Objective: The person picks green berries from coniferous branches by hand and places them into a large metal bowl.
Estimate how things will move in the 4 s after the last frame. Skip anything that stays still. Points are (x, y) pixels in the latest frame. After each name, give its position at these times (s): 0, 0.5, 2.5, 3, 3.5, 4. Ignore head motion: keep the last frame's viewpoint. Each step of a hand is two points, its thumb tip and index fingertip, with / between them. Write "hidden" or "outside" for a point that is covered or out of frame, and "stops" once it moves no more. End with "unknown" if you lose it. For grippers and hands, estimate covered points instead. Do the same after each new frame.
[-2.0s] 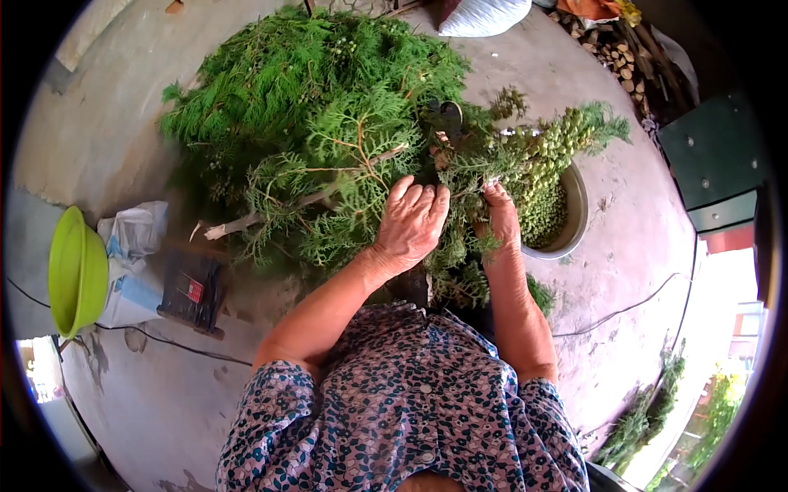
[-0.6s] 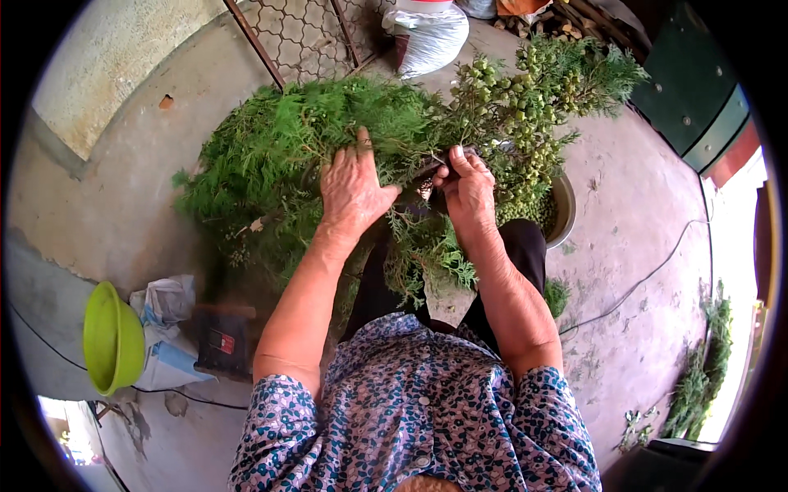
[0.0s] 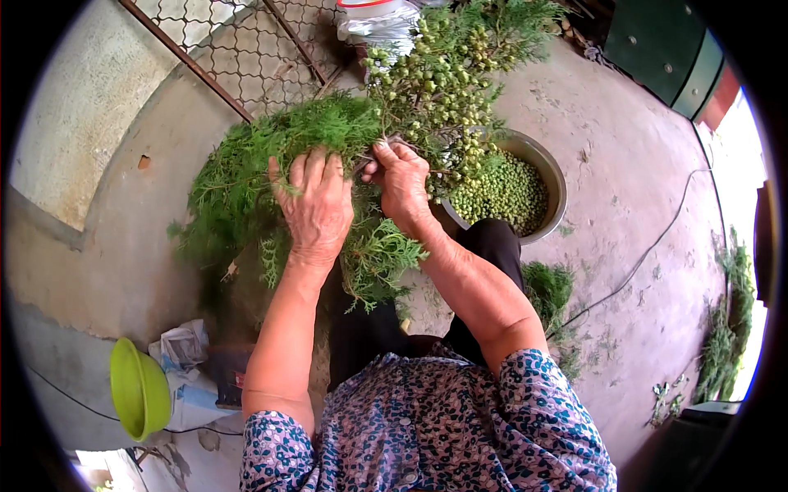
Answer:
conifer branch with green berries: (412, 113) (415, 120) (476, 114) (480, 142) (468, 145) (476, 151)
left hand: (341, 187)/(333, 159) (385, 208)/(388, 190) (499, 252)/(502, 231) (483, 328)/(489, 316) (454, 353)/(453, 348) (435, 353)/(435, 346)
right hand: (380, 141)/(375, 145) (392, 141)/(388, 143) (503, 104)/(501, 104) (484, 124)/(491, 131) (456, 159)/(460, 166) (464, 159)/(470, 164)

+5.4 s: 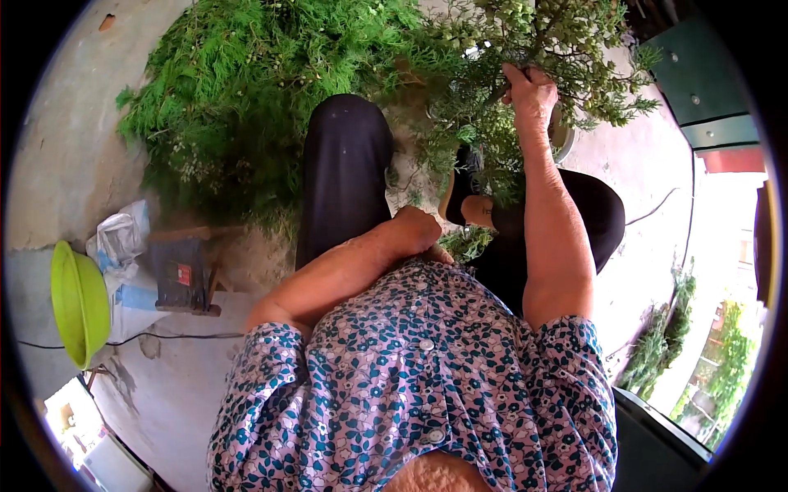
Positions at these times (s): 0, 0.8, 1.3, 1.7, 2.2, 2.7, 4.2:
conifer branch with green berries: (536, 61) (567, 105) (558, 110) (542, 105) (550, 97) (562, 106) (576, 122)
left hand: (426, 241)/(422, 239) (425, 193)/(430, 196) (409, 120)/(417, 112) (374, 92)/(386, 82) (373, 96)/(383, 88) (413, 120)/(422, 116) (508, 129)/(513, 120)
right hand: (506, 65)/(507, 79) (547, 122)/(545, 129) (536, 124)/(531, 127) (525, 108)/(523, 111) (533, 104)/(531, 104) (541, 118)/(539, 118) (539, 185)/(543, 173)

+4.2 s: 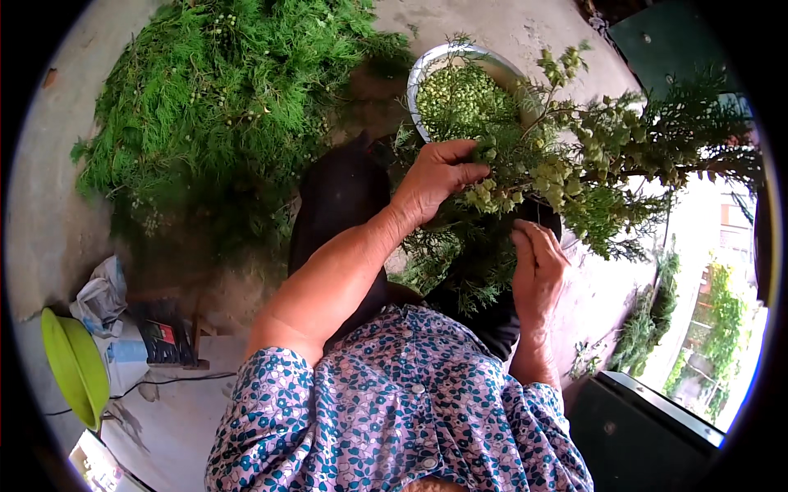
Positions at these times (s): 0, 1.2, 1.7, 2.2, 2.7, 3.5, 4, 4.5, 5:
conifer branch with green berries: (560, 160) (573, 157) (560, 142) (567, 119) (550, 78) (401, 34) outside outside outside
left hand: (486, 171)/(491, 159) (477, 179)/(480, 182) (483, 189)/(493, 177) (481, 149)/(500, 147) (482, 103)/(481, 91) (328, 33)/(336, 32) (304, 31)/(308, 19) (341, 26)/(346, 5) (329, 28)/(336, 15)
right hand: (521, 233)/(525, 220) (475, 259)/(482, 243) (507, 187)/(510, 178) (516, 164)/(522, 151) (503, 102)/(501, 94) (348, 10)/(341, 17) (331, 17)/(324, 16) (358, 4)/(358, 5) (357, 19)/(352, 13)

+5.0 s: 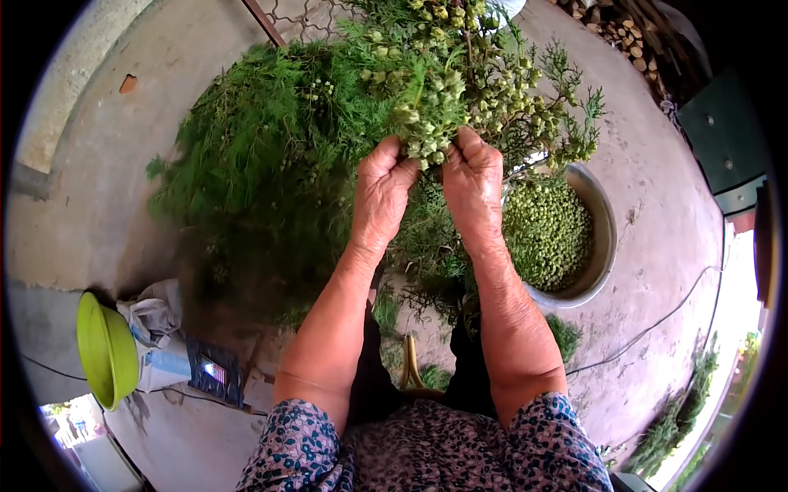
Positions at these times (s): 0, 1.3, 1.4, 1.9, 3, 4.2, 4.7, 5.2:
conifer branch with green berries: (465, 105) (466, 124) (464, 126) (462, 127) (460, 136) (466, 135) stops
handful of green berries: hidden hidden hidden (490, 179) (450, 216) (500, 199) hidden hidden
left hand: (419, 158)/(426, 143) (407, 158)/(413, 151) (405, 158)/(411, 151) (399, 157)/(400, 147) (387, 159)/(399, 160) (390, 161)/(398, 155) (393, 166)/(402, 157) (397, 168)/(404, 162)
right hand: (446, 149)/(442, 141) (433, 181)/(440, 166) (438, 170)/(440, 165) (496, 169)/(485, 152) (444, 206)/(438, 194) (508, 184)/(505, 170) (479, 172)/(498, 152) (471, 174)/(480, 164)

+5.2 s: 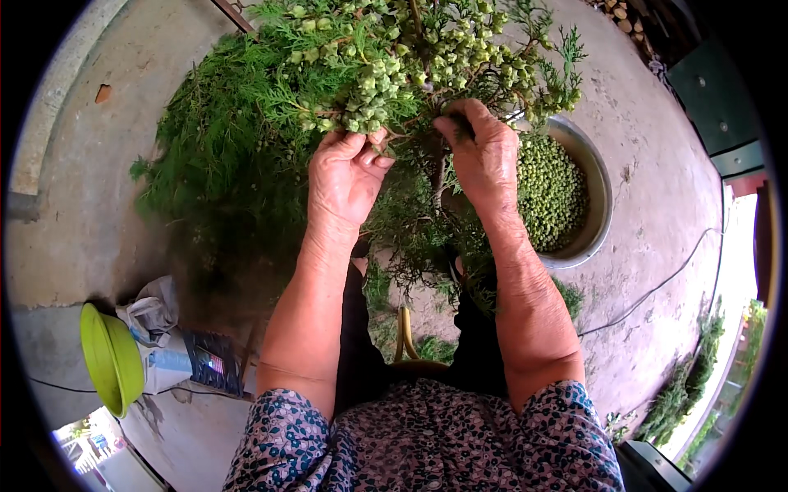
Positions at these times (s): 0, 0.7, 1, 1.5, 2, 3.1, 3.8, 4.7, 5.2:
handful of green berries: hidden (466, 142) hidden hidden hidden (447, 143) (449, 159) (458, 148) (464, 142)
left hand: (358, 126)/(365, 119) (355, 123)/(359, 116) (365, 120)/(364, 106) (379, 130)/(372, 117) (384, 140)/(370, 121) (383, 122)/(387, 128) (397, 129)/(390, 132) (415, 138)/(413, 126) (405, 132)/(404, 123)
right hand: (439, 125)/(449, 114) (479, 112)/(455, 112) (430, 132)/(417, 138) (416, 132)/(408, 132) (418, 135)/(408, 129) (465, 113)/(439, 113) (449, 120)/(438, 128) (446, 92)/(440, 81) (465, 105)/(446, 102)

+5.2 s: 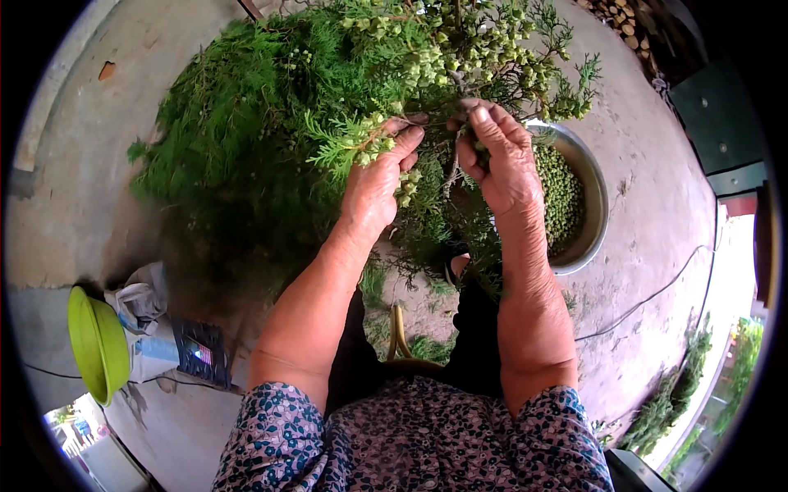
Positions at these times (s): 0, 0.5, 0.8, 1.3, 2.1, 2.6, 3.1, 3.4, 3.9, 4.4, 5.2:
conifer branch with green berries: (456, 86) (456, 87) (452, 88) (455, 88) (456, 93) (458, 93) (463, 91) (465, 91) (471, 100) (462, 98) (470, 98)
handful of green berries: (477, 145) (472, 156) (469, 162) (465, 172) (460, 179) (457, 184) hidden hidden hidden hidden (503, 171)
left hand: (418, 131)/(417, 122) (417, 128)/(419, 123) (419, 129)/(422, 124) (417, 128)/(421, 124) (415, 129)/(417, 133) (414, 133)/(414, 129) (400, 139)/(405, 125) (414, 148)/(418, 135) (431, 158)/(435, 151) (448, 162)/(437, 159) (447, 150)/(452, 155)
right hand: (481, 109)/(462, 105) (466, 121)/(469, 119) (451, 123)/(459, 124) (460, 140)/(462, 136) (452, 139)/(450, 142) (455, 143)/(450, 153) (435, 140)/(435, 123) (433, 155)/(425, 125) (452, 152)/(442, 141) (491, 154)/(490, 142) (510, 138)/(495, 139)

